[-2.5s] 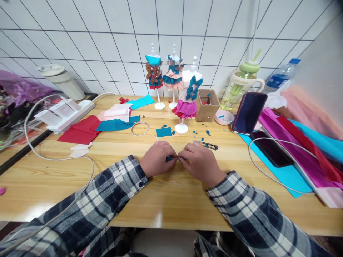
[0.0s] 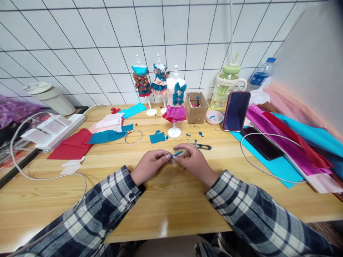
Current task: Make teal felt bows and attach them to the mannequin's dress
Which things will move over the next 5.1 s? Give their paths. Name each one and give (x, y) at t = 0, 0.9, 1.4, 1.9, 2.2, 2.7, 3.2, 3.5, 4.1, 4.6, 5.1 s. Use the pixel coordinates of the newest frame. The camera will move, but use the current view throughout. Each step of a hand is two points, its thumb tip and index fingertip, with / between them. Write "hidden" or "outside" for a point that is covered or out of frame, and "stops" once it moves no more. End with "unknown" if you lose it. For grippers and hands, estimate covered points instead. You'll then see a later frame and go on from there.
teal felt bow: (176, 154) (175, 156) (175, 157) (172, 157) (171, 159) (173, 147) (159, 147) (157, 150) (156, 147) stops
tiny teal felt strip: (196, 141) (196, 141) (196, 141) (196, 141) (196, 141) (191, 139) (187, 136) (171, 152) (169, 156) (172, 153) (170, 156)
left hand: (172, 156)/(173, 160) (169, 158)/(168, 163) (169, 159)/(168, 163) (169, 158)/(168, 161) (167, 158)/(170, 157) (169, 153)/(168, 154) (161, 150)/(162, 145) (167, 152)/(162, 153) (168, 154)/(159, 153) (169, 156)/(158, 154) (170, 156)/(158, 154)
right hand: (174, 158)/(175, 149) (175, 161)/(173, 142) (174, 165)/(171, 146) (177, 156)/(174, 155) (177, 157)/(173, 157) (195, 135)/(193, 134) (188, 139)/(187, 139) (175, 152)/(174, 152) (175, 153)/(171, 150) (175, 154)/(172, 154) (173, 156)/(172, 156)

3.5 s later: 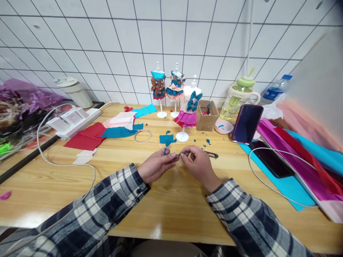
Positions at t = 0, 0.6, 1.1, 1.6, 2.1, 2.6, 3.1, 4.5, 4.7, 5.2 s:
right hand: (183, 155)/(181, 155) (182, 156)/(179, 153) (182, 157)/(179, 157) (180, 160)/(179, 159) (180, 160)/(179, 160) (183, 156)/(183, 157) (185, 154)/(184, 155) (188, 163)/(178, 147) (177, 162)/(174, 158) (182, 158)/(180, 154)

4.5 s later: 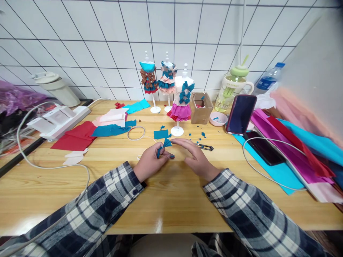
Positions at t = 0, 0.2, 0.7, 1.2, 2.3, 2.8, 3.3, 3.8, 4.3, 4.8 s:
teal felt bow: (164, 146) (165, 146) (160, 144) (174, 149) (173, 146) (173, 148) (173, 148) (172, 151) (177, 147) (177, 147)
left hand: (171, 156)/(162, 155) (171, 156)/(163, 156) (170, 153)/(160, 152) (172, 153)/(173, 158) (172, 151)/(174, 154) (173, 153)/(173, 161) (173, 153)/(175, 152) (170, 154)/(170, 142) (171, 152)/(171, 153) (170, 151)/(170, 152)
right hand: (183, 157)/(171, 142) (172, 157)/(169, 154) (177, 153)/(174, 149) (176, 152)/(185, 150) (176, 152)/(183, 149) (174, 153)/(174, 151) (177, 151)/(176, 145) (172, 156)/(174, 146) (177, 150)/(175, 146) (172, 153)/(172, 151)

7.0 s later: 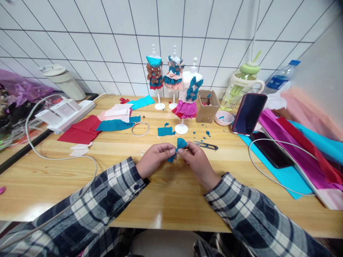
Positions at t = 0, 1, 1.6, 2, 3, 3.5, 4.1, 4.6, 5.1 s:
left hand: (177, 151)/(178, 154) (176, 150)/(174, 151) (175, 150)/(172, 151) (174, 148)/(172, 149) (176, 152)/(177, 152) (177, 152)/(177, 155) (178, 154)/(176, 154) stops
right hand: (178, 150)/(179, 149) (176, 152)/(177, 151) (175, 154)/(177, 150) (184, 146)/(179, 145) (178, 151)/(180, 153) (178, 152)/(180, 151) (179, 151)/(178, 152) (179, 153)/(179, 155) (177, 155)/(176, 157)

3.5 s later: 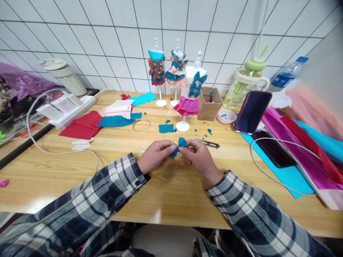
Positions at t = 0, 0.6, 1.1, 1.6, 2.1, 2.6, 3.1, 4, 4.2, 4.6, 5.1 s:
left hand: (178, 149)/(178, 152) (179, 151)/(177, 151) (179, 149)/(176, 150) (177, 150)/(176, 151) (179, 151)/(177, 152) (175, 144)/(176, 146) (178, 148)/(179, 155) (175, 145)/(175, 149) (174, 146)/(173, 151) (177, 153)/(177, 156) (177, 150)/(180, 146)
right hand: (179, 149)/(181, 148) (181, 148)/(180, 149) (180, 150)/(180, 152) (178, 152)/(177, 154) (178, 153)/(180, 157) (199, 141)/(191, 133) (183, 148)/(181, 147) (197, 143)/(193, 141) (196, 139)/(193, 134) (180, 155)/(175, 149) (184, 150)/(181, 150)

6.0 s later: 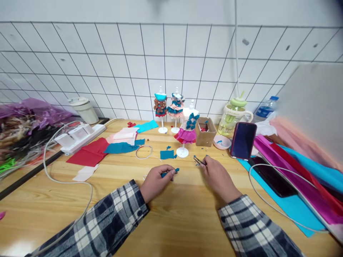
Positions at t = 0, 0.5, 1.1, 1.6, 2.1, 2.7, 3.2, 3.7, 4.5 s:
teal felt bow: (173, 171) (175, 170) (178, 172) (179, 172) (178, 184) (188, 172) (185, 175) (177, 167) (181, 172)
black thread snips: (200, 162) (180, 177) (180, 179) (181, 178) (189, 190) (195, 173) (197, 171) (182, 178) (181, 180)
left hand: (176, 172)/(176, 175) (177, 170)/(177, 176) (178, 173)/(178, 179) (179, 172)/(179, 178) (184, 194)/(186, 174) (183, 181)/(182, 183) (181, 181)/(183, 177) (177, 171)/(176, 173) (179, 175)/(178, 178)
right hand: (202, 166)/(203, 167) (185, 174)/(181, 180) (181, 177)/(179, 182) (182, 176)/(180, 180) (182, 179)/(180, 192) (183, 176)/(186, 176) (183, 175)/(188, 175) (185, 175)/(183, 185) (183, 178)/(181, 188)

